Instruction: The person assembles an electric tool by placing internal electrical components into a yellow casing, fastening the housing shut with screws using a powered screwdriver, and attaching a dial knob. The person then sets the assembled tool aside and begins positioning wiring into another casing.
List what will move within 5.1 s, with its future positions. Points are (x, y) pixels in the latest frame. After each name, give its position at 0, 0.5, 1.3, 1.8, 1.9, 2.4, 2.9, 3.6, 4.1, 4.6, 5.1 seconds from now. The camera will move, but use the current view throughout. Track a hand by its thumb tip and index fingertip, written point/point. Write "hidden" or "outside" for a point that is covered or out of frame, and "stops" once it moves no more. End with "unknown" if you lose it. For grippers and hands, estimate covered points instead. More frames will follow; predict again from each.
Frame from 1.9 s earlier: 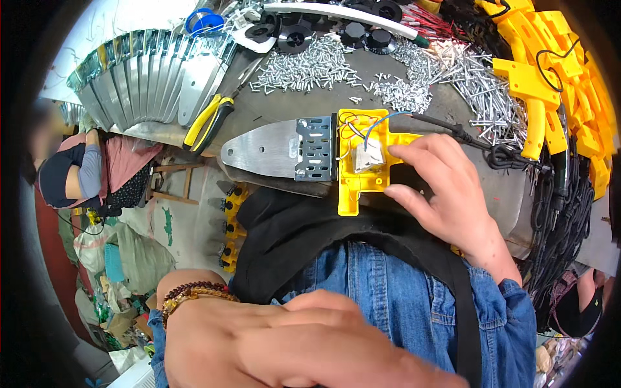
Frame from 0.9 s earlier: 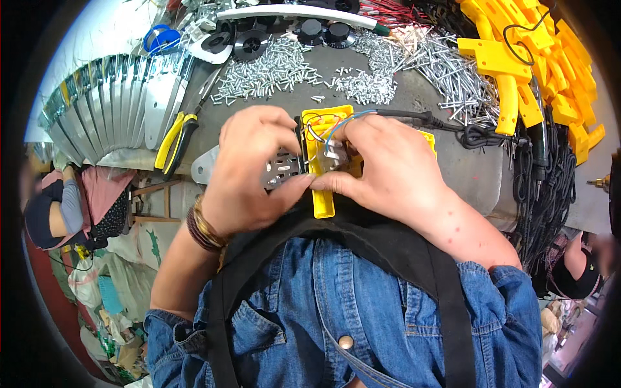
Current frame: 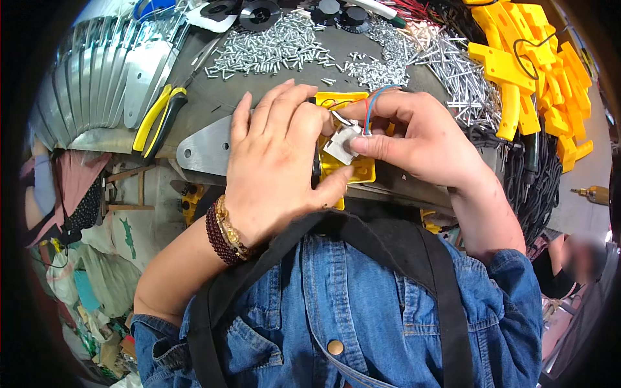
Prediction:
yellow tool casing with metal plate: (340, 160) (341, 156) (339, 148) (340, 151) (338, 151) (347, 151) (350, 149) (340, 149) (348, 152) (355, 174) (357, 178)
white and metal wired thermostat: (343, 145) (342, 150) (348, 154) (349, 153) (348, 152) (356, 144) (358, 140) (349, 143) hidden hidden hidden
black power cord: (441, 106) (441, 106) (441, 106) (441, 106) (441, 106) (441, 106) (441, 106) (452, 106) (480, 143) (468, 148) (473, 142)
black electric screwdriver: (532, 155) (532, 155) (532, 155) (532, 155) (532, 155) (532, 155) (532, 155) (532, 155) (535, 128) (583, 143) (519, 74)
left hand: (333, 175)/(320, 125) (315, 174)/(318, 121) (325, 174)/(320, 98) (324, 170)/(323, 91) (322, 169)/(322, 91) (319, 170)/(334, 82) (330, 162)/(337, 64) (342, 145)/(326, 83) (310, 171)/(317, 125) (320, 175)/(342, 158) (324, 181)/(343, 162)
right hand: (355, 146)/(365, 134) (349, 146)/(341, 127) (365, 141)/(372, 118) (365, 168)/(350, 135) (361, 168)/(348, 136) (366, 160)/(358, 125) (369, 156)/(357, 121) (358, 157)/(370, 94) (527, 146)/(541, 133) (596, 166)/(576, 113) (492, 90)/(505, 47)

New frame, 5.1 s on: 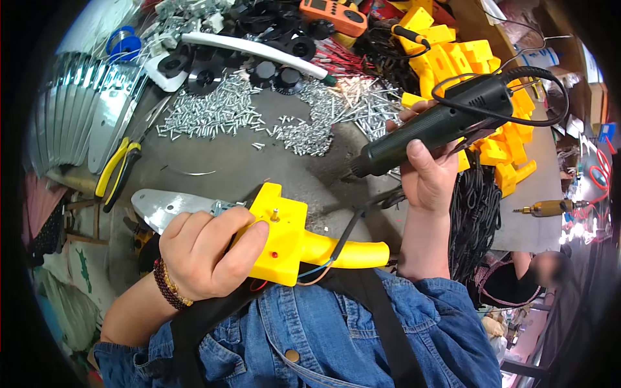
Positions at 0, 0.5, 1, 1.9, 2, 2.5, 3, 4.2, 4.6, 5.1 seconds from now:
yellow tool casing with metal plate: (277, 236) (275, 234) (277, 237) (281, 236) (280, 237) (286, 239) (287, 239) (281, 242) (282, 242) (302, 219)
black power cord: (380, 199) (387, 202) (371, 209) (366, 215) (366, 215) (360, 218) stops
black electric screwdriver: (437, 126) (450, 171) (454, 136) (453, 160) (447, 174) (418, 186) (411, 183) (282, 116) (274, 114) (393, 131)
small silver screw: hidden hidden hidden (288, 182) (271, 194) (249, 210) (245, 210) (253, 227) (255, 228) (293, 206)
left hand: (252, 237)/(261, 226) (248, 234)/(258, 222) (256, 235)/(264, 225) (251, 234)/(270, 227) (252, 233)/(274, 221) (254, 224)/(265, 203) (243, 223)/(260, 205) (258, 247)/(258, 254) (258, 249)/(260, 250) (277, 234)/(299, 219)
right hand: (407, 146)/(429, 99) (444, 207)/(428, 136) (456, 125)/(446, 82) (594, 184)/(546, 70) (590, 224)/(554, 154) (572, 244)/(549, 147) (572, 235)/(533, 48) outside outside/(256, 4) (507, 181)/(470, 165)

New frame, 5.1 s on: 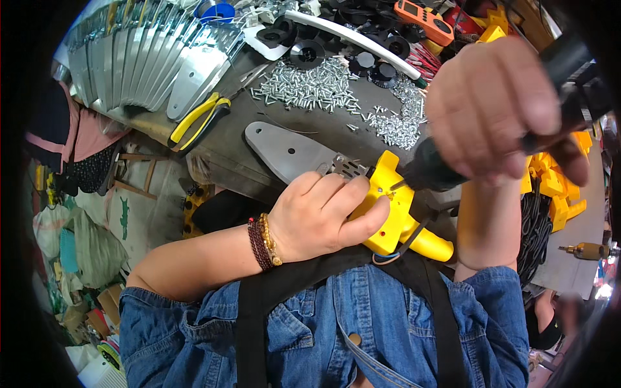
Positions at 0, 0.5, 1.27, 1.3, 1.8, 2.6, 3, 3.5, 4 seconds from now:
yellow tool casing with metal plate: (384, 204) (379, 190) (390, 194) (390, 194) (390, 194) (385, 195) (386, 194) (385, 197) (357, 184)
black power cord: (439, 211) (441, 199) (407, 223) (407, 223) (407, 223) (407, 223) (407, 223) (466, 209) (431, 163)
black electric screwdriver: (505, 126) (536, 230) (530, 246) (529, 244) (519, 243) (529, 203) (545, 204) (562, 218) (522, 219)
small silver screw: hidden hidden (397, 202) (397, 202) (409, 213) (419, 203) (425, 213) (402, 187) hidden
left hand: (357, 214)/(386, 201) (330, 226)/(353, 185) (384, 202)/(399, 192) (384, 205)/(401, 194) (379, 204)/(395, 182) (373, 243)/(387, 166) (369, 241)/(385, 166) (334, 219)/(379, 169) (340, 166)/(335, 158)
right hand: (570, 192)/(552, 163) (542, 306)/(562, 236) (554, 333)/(590, 253) (559, 334)/(594, 247) (557, 330)/(589, 248) (530, 261)/(500, 161) (532, 293)/(505, 167) (568, 203)/(563, 195) (441, 197)/(442, 183)

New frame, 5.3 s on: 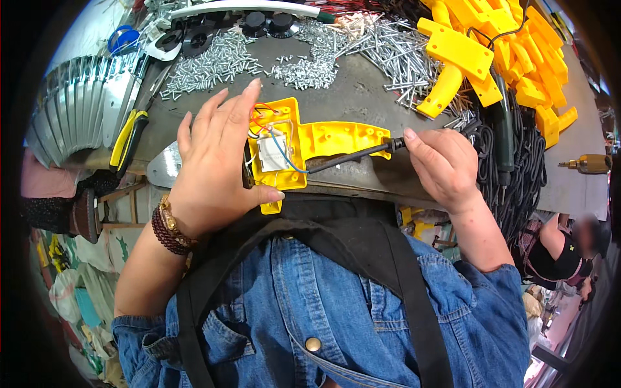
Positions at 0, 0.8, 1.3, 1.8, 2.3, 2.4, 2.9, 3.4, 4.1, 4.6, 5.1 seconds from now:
yellow tool casing with metal plate: (277, 152) (269, 154) (272, 150) (272, 153) (269, 152) (268, 151) (259, 149) (264, 145) (273, 148) (269, 147) (262, 150)
white and metal wired thermostat: (275, 152) (274, 141) (277, 139) (277, 142) (274, 141) (274, 137) (272, 138) (270, 140) (276, 142) (271, 139) (267, 137)
black power cord: (396, 145) (401, 123) (401, 123) (401, 123) (401, 123) (401, 123) (401, 123) (401, 123) (401, 123) (401, 123) hidden
left hand: (263, 190)/(258, 85) (272, 182)/(249, 69) (263, 198)/(263, 168) (264, 204)/(255, 178) (257, 188)/(244, 155) (260, 185)/(244, 144) (265, 187)/(236, 134) (251, 195)/(236, 87) (260, 200)/(258, 165) (265, 198)/(250, 154) (249, 198)/(192, 145)
right hand: (415, 152)/(406, 133) (290, 157)/(255, 104) (291, 154)/(259, 92) (282, 152)/(258, 99) (281, 141)/(258, 97) (278, 145)/(254, 92) (267, 150)/(255, 105) (296, 159)/(270, 83) (297, 150)/(290, 109) (292, 147)/(274, 90) (277, 145)/(242, 114)

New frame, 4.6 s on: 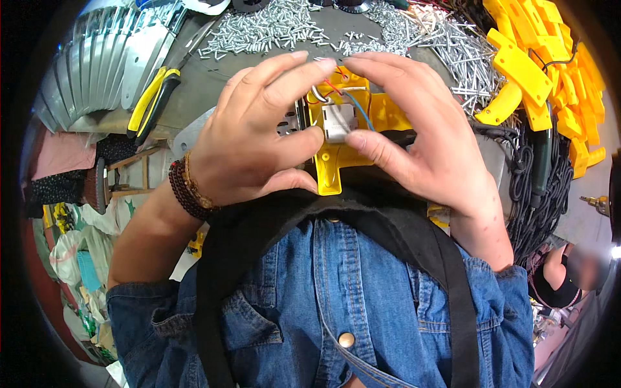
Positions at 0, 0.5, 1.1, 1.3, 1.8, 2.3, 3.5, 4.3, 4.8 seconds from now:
yellow tool casing with metal plate: (335, 131) (322, 133) (331, 127) (330, 130) (354, 111) (367, 109) (355, 107) (343, 109) (337, 113)
black power cord: (490, 131) hidden hidden hidden (442, 134) (443, 135) (438, 142) (447, 147) (444, 144)
yellow casing cover half: (518, 76) (518, 76) (518, 76) (518, 76) (518, 76) (518, 76) (518, 76) (509, 72) (553, 123)
left hand: (319, 188)/(308, 135) (298, 184)/(244, 115) (309, 159)/(294, 72) (338, 160)/(335, 86) (349, 160)/(374, 115) (369, 160)/(379, 118) (406, 196)/(411, 126) (400, 201)/(433, 139) (390, 196)/(435, 140)
right hand: (361, 136)/(355, 68) (342, 130)/(310, 88) (331, 116)/(334, 92) (353, 141)/(345, 98) (411, 145)/(414, 120) (414, 128)/(414, 116) (454, 154)/(452, 143) (490, 90)/(511, 97) (530, 134)/(518, 129)

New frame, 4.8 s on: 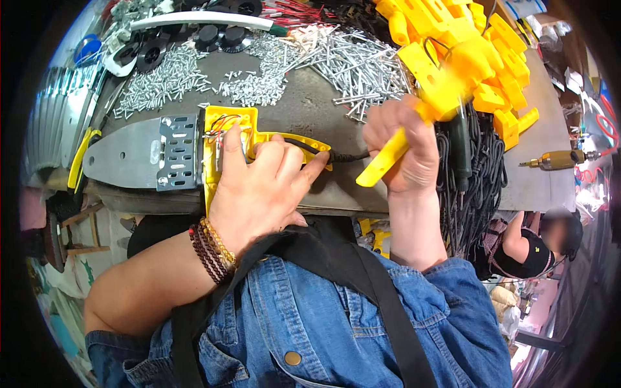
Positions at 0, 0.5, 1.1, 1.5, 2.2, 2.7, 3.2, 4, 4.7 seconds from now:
yellow tool casing with metal plate: (225, 150) (229, 148) (216, 151) (205, 162) (186, 162) (190, 161) (188, 147) (205, 161) (203, 164)
black power cord: (342, 157) (324, 149) (390, 137) (387, 142) (398, 121) (361, 125) (360, 111) stops
yellow casing cover half: (441, 97) (428, 120) (246, 139) (244, 154) (223, 144) (231, 147) (230, 138) (249, 140) (242, 143)
long silver screw: hidden hidden hidden hidden hidden hidden hidden (345, 75) (273, 153)
left hand: (295, 218)/(325, 155) (294, 216)/(326, 154) (245, 308)/(287, 272) (216, 166)/(194, 140) (206, 149)/(208, 141) (211, 156)/(210, 140) (202, 150)/(192, 97) (316, 76)/(331, 22) (265, 88)/(296, 60)
right hand: (413, 118)/(403, 118) (373, 137)/(382, 86) (286, 157)/(287, 113) (285, 167)/(283, 133) (297, 158)/(311, 148) (370, 92)/(368, 84) (351, 82)/(341, 79) (377, 65)/(368, 50) (305, 164)/(301, 154)

